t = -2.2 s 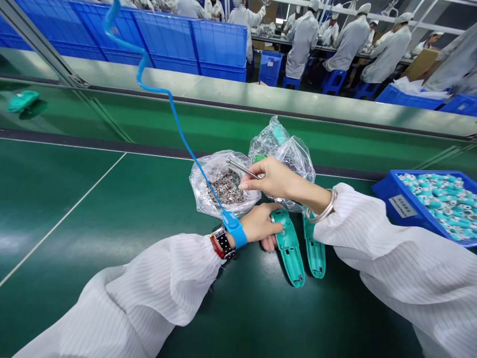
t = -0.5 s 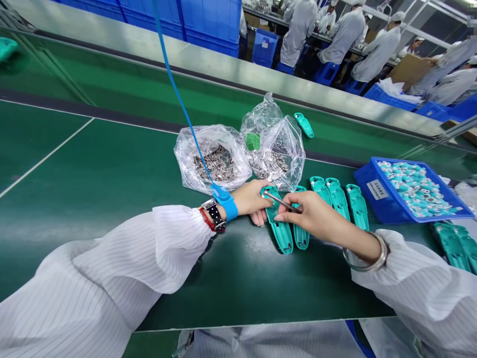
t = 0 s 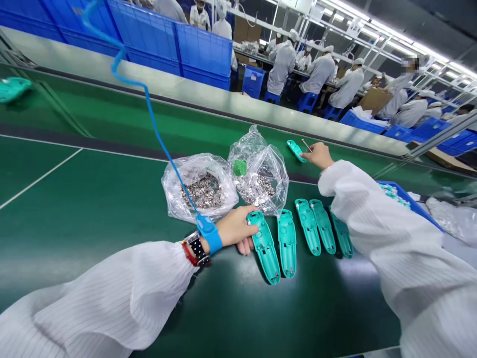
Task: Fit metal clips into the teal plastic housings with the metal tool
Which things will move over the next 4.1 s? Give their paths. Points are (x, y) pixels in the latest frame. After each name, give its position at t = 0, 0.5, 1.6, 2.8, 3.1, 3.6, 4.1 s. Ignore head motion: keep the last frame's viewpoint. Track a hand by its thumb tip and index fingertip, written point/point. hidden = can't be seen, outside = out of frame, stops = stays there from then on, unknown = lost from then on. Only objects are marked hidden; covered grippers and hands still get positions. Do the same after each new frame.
thin metal tool: (310, 150) hidden (280, 236) (291, 238) (291, 240) (290, 243) (287, 236)
teal plastic housing: (297, 151) hidden (306, 192) stops

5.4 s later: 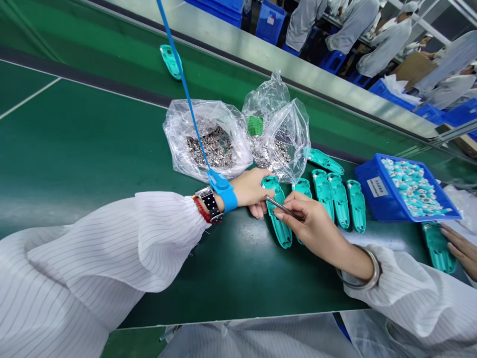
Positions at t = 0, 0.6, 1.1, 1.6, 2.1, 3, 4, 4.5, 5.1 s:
thin metal tool: (294, 215) (379, 173) (349, 176) (349, 183) (340, 183) (394, 245) (411, 240) (422, 240) outside
teal plastic housing: (278, 213) (278, 212) (276, 213) (275, 213) (272, 212) (369, 253) (386, 238) (405, 244) (415, 243)
teal plastic housing: (171, 62) (171, 62) (171, 62) (171, 62) (171, 62) (267, 82) hidden (244, 186) (260, 223)
left hand: (270, 197)/(275, 181) (271, 197)/(276, 187) (271, 197)/(278, 187) (272, 197)/(277, 193) (269, 196)/(273, 193) (297, 50)/(287, 59) unknown
right hand: (277, 213)/(282, 223) (347, 170)/(332, 196) (361, 151)/(340, 190) (352, 173)/(325, 203) (339, 178)/(319, 205) (386, 243)/(371, 240) (407, 234)/(402, 235) (413, 236)/(415, 236) outside/(451, 223)

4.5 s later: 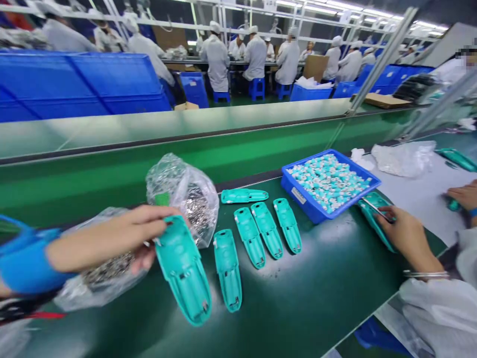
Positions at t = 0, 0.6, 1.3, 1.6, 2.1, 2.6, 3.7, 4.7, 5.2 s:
thin metal tool: (384, 215) (348, 240) (224, 217) (201, 213) (205, 208) (219, 230) (214, 303) (214, 233) (216, 290)
teal plastic housing: (378, 223) (372, 228) (355, 241) stops
teal plastic housing: (183, 268) (208, 307) (196, 333) (191, 338) (195, 331) stops
left hand: (176, 236)/(184, 230) (192, 274)/(195, 281) (210, 275)/(201, 284) (208, 275)/(196, 288) (209, 274)/(201, 285) (209, 274)/(199, 286) (210, 272)/(194, 286) stops
right hand: (374, 216)/(378, 213) (347, 229)/(331, 244) unknown

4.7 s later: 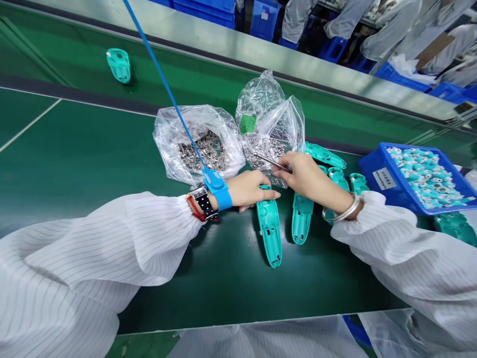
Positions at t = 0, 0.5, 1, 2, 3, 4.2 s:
thin metal tool: (286, 169) (295, 209) (293, 213) (280, 217) (355, 201) (338, 215)
right hand: (277, 172)/(281, 176) (281, 219)/(274, 221) (282, 221)/(285, 219) (276, 226)/(278, 227) (359, 183)/(358, 204) (334, 200)/(324, 225)

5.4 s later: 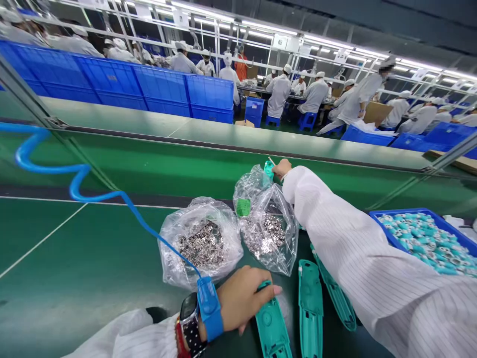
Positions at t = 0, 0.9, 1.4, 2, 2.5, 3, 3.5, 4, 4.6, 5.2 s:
thin metal tool: (277, 167) (276, 271) (238, 247) (212, 240) (218, 236) (276, 283) (300, 328) (294, 328) (298, 330) (300, 313)
teal plastic housing: (273, 326) outside outside outside outside outside outside (271, 338) (272, 320) (272, 309)
teal plastic housing: (269, 171) (276, 306) (277, 278) stops
left hand: (284, 287)/(265, 301) outside outside outside (278, 345)/(251, 352) (272, 310)/(258, 318) (276, 300)/(259, 310) (272, 286)/(253, 299) (263, 275)/(253, 292) (253, 271)/(249, 282)
right hand: (272, 167)/(277, 170) (274, 275)/(257, 250) (235, 253)/(228, 245) (215, 247)/(212, 242) (213, 254)/(215, 249) (247, 307)/(244, 301) outside (273, 347)/(267, 342) (273, 343)/(280, 310) (282, 320)/(284, 296)

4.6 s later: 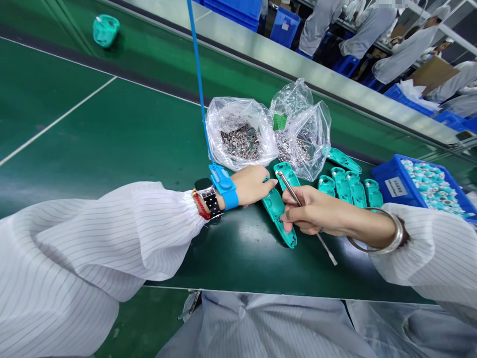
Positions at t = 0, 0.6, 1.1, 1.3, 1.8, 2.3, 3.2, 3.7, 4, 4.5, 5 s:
thin metal tool: (306, 217) (308, 210) (316, 208) (371, 134) (346, 168) (344, 169) (355, 189) (354, 184) (356, 188) (389, 196) (367, 214)
teal plastic housing: (279, 214) (281, 207) (279, 211) (277, 218) (275, 221) stops
left hand: (278, 182)/(264, 194) (268, 178)/(260, 189) (270, 180)/(260, 190) (274, 185)/(261, 192) (277, 187)/(263, 192) (277, 186)/(263, 192) (276, 187)/(261, 191) stops
right hand: (282, 221)/(291, 205) (289, 213)/(295, 198) (282, 199)/(300, 198) (371, 121)/(347, 170) (363, 156)/(339, 172) (347, 165)/(330, 177) (340, 193)/(324, 199) (342, 184)/(329, 192) (345, 189)/(331, 196) (371, 203)/(360, 209) (360, 221)/(347, 225)

